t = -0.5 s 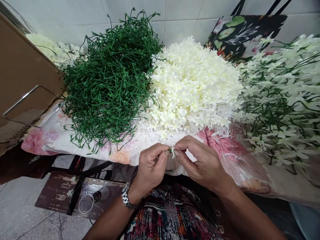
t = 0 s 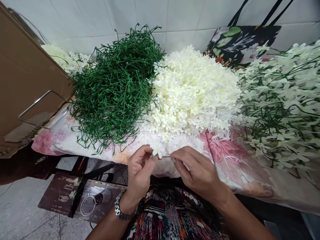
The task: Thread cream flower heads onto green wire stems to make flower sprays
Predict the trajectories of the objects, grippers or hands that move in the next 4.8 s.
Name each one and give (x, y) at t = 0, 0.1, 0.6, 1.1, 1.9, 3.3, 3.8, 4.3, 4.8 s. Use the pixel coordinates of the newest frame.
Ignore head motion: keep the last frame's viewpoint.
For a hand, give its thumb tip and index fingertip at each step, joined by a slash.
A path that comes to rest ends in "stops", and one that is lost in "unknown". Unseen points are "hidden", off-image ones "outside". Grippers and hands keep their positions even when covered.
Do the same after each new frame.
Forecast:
green stem with cream flower: (158, 150) (161, 161) (136, 169) (126, 150) (154, 153) hidden (152, 141) (161, 146) (156, 154)
cream flower head: hidden hidden hidden hidden hidden (166, 147) (165, 145) (176, 156) (177, 157)
left hand: (158, 156)/(158, 155) (159, 162)/(158, 158) (150, 159)/(154, 161) (138, 142)/(141, 142) (166, 148)/(168, 153) (153, 147)/(165, 143) (162, 142)/(162, 145) (172, 148)/(170, 152) (175, 156)/(175, 157)
right hand: (175, 159)/(169, 160) (177, 162)/(169, 163) (164, 155)/(155, 150) (153, 140)/(153, 145) (173, 152)/(169, 153) (183, 149)/(179, 150) (188, 144)/(183, 146) (180, 153)/(177, 157) (182, 155)/(179, 160)

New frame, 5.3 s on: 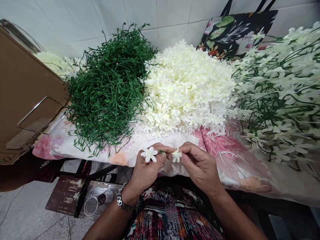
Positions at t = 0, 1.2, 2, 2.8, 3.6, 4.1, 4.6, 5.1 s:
green stem with cream flower: (150, 155) (169, 174) (172, 172) (177, 170) (159, 161) (160, 163) (160, 161) (160, 159)
cream flower head: (177, 156) (174, 159) (173, 157) (176, 158) (173, 162) (171, 159) (170, 156) (169, 156)
left hand: (168, 152)/(174, 154) (165, 163)/(170, 172) (162, 165)/(166, 174) (162, 163)/(170, 171) (164, 163)/(169, 168) (164, 162)/(165, 173) (165, 158)/(165, 167) (164, 158)/(164, 165)
right hand: (179, 153)/(178, 158) (181, 162)/(176, 166) (180, 159)/(173, 161) (180, 157)/(174, 159) (179, 161)/(175, 165) (176, 158)/(172, 162) (175, 156)/(169, 159) (174, 156)/(170, 159)

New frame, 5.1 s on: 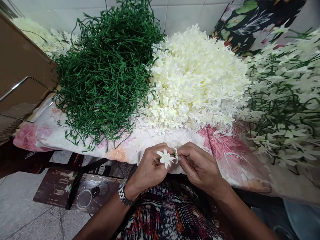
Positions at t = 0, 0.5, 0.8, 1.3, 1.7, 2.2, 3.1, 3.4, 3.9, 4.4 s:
green stem with cream flower: (166, 158) (163, 164) (167, 167) (242, 139) outside hidden hidden hidden hidden hidden
cream flower head: (176, 155) (181, 158) (180, 160) hidden hidden hidden hidden hidden hidden hidden
cream flower head: hidden hidden hidden hidden hidden hidden hidden (133, 136) (135, 142) (154, 150)
left hand: (170, 158)/(171, 166) (173, 162)/(174, 172) (173, 163)/(176, 173) (175, 158)/(182, 133) (154, 144)/(160, 135) (142, 141)/(150, 142) (152, 132)/(158, 136) (134, 135)/(135, 135) (135, 140)/(134, 141) (153, 148)/(155, 147)
right hand: (181, 155)/(177, 160) (189, 161)/(187, 159) (188, 161)/(184, 165) (259, 136)/(253, 144) unknown

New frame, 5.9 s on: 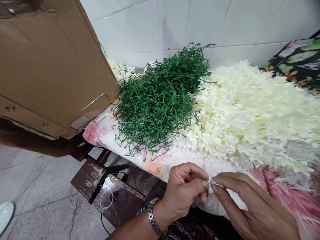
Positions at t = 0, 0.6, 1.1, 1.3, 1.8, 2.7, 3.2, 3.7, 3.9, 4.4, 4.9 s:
cream flower head: (210, 184) (212, 187) (215, 191) (218, 194) (230, 203) (227, 200) (221, 194) (218, 192) (218, 191) stops
green wire stem: hidden hidden (150, 164) (148, 172) (208, 201) (216, 194) (212, 192) (212, 190) stops
left hand: (216, 182)/(207, 180) (149, 158)/(153, 162) (137, 165)/(137, 172) (143, 172)/(140, 181) (205, 201)/(207, 211) (208, 193)/(221, 204) (205, 191)/(215, 203) (204, 189)/(208, 204) (205, 189)/(207, 203) (205, 187)/(207, 202) (205, 187)/(212, 202)
right hand: (218, 188)/(211, 183) (221, 191)/(220, 190) (226, 198)/(224, 200) (226, 196)/(223, 198) (236, 203)/(232, 206) (237, 199)/(237, 206) (231, 196)/(231, 202) (230, 195)/(226, 199) (227, 193)/(223, 196) (223, 190)/(220, 194) (225, 194)/(221, 192)

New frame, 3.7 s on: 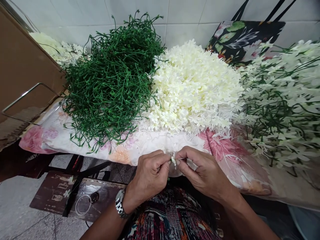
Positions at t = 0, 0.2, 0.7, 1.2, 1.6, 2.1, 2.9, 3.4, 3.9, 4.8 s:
left hand: (164, 162)/(167, 173) (165, 161)/(167, 173) (165, 160)/(167, 172) (164, 160)/(169, 170) (165, 159)/(168, 170) (162, 160)/(163, 171) (164, 158)/(167, 170) (164, 157)/(165, 170) (168, 161)/(174, 170) (170, 158)/(173, 167)
right hand: (181, 159)/(178, 164) (179, 159)/(177, 162) (177, 158)/(175, 161) (177, 160)/(174, 160) (178, 160)/(173, 161) (180, 158)/(172, 162) (176, 156)/(172, 162) (184, 160)/(177, 154) (182, 165)/(181, 167) (182, 159)/(179, 163)

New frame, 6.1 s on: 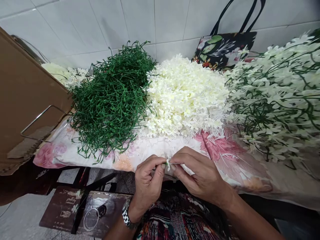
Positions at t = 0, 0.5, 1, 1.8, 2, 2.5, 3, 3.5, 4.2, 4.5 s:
cream flower head: (168, 165) (168, 160) (150, 161) (131, 169) (132, 155) (177, 131) (166, 128) (154, 124) (162, 144) (161, 144)
green wire stem: (165, 164) (166, 161) (163, 166) (144, 166) (141, 152) (173, 134) (167, 129) (159, 123) (170, 141) (169, 142)
cream flower head: hidden hidden hidden hidden hidden hidden hidden (170, 131) (181, 152) (181, 150)
left hand: (163, 164)/(169, 166) (164, 159)/(170, 164) (152, 161)/(150, 159) (146, 167)/(147, 169) (147, 151)/(146, 154) (174, 134)/(181, 136) (168, 123)/(178, 122) (170, 124)/(164, 128) (182, 144)/(178, 147) (183, 144)/(178, 146)
right hand: (175, 165)/(170, 167) (174, 158)/(170, 161) (174, 165)/(169, 162) (165, 157)/(162, 160) (164, 156)/(161, 162) (211, 145)/(206, 144) (209, 149)/(204, 148) (210, 149)/(208, 149) (187, 153)/(185, 153) (188, 152)/(185, 150)

